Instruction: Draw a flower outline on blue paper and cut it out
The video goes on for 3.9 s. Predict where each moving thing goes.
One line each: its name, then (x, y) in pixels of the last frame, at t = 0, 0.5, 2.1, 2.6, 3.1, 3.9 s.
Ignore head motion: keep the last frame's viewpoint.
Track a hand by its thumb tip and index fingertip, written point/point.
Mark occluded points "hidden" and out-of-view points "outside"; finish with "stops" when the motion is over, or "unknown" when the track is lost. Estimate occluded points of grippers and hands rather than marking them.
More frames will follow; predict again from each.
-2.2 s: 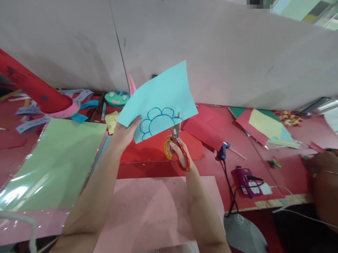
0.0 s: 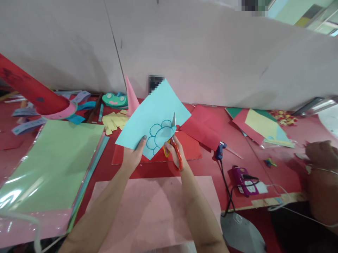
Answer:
light blue paper with flower outline: (154, 118) (151, 121) (147, 120) (145, 119) (143, 119) (140, 118)
scissors with red and yellow handles: (173, 141) (170, 144) hidden hidden (166, 143) (164, 143)
left hand: (147, 137)/(143, 133) (145, 140)/(141, 137) (140, 138)/(135, 135) (136, 137)/(133, 139) (130, 134)/(128, 135) (125, 132)/(124, 134)

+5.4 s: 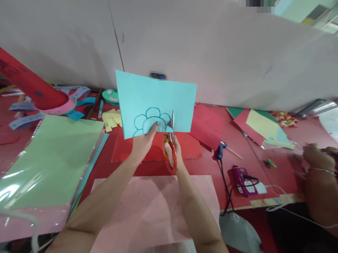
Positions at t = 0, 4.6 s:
left hand: (158, 122)/(158, 124) (146, 116)/(143, 124)

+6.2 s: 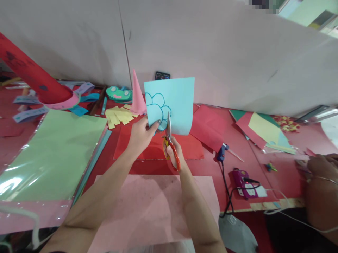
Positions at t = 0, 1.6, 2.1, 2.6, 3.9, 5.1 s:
light blue paper with flower outline: (170, 104) (171, 109) (174, 110) (175, 110) (174, 114) (171, 115)

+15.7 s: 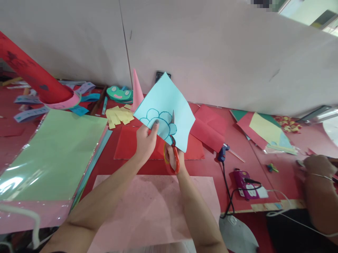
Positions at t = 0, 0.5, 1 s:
light blue paper with flower outline: (166, 110) (169, 110) (173, 113)

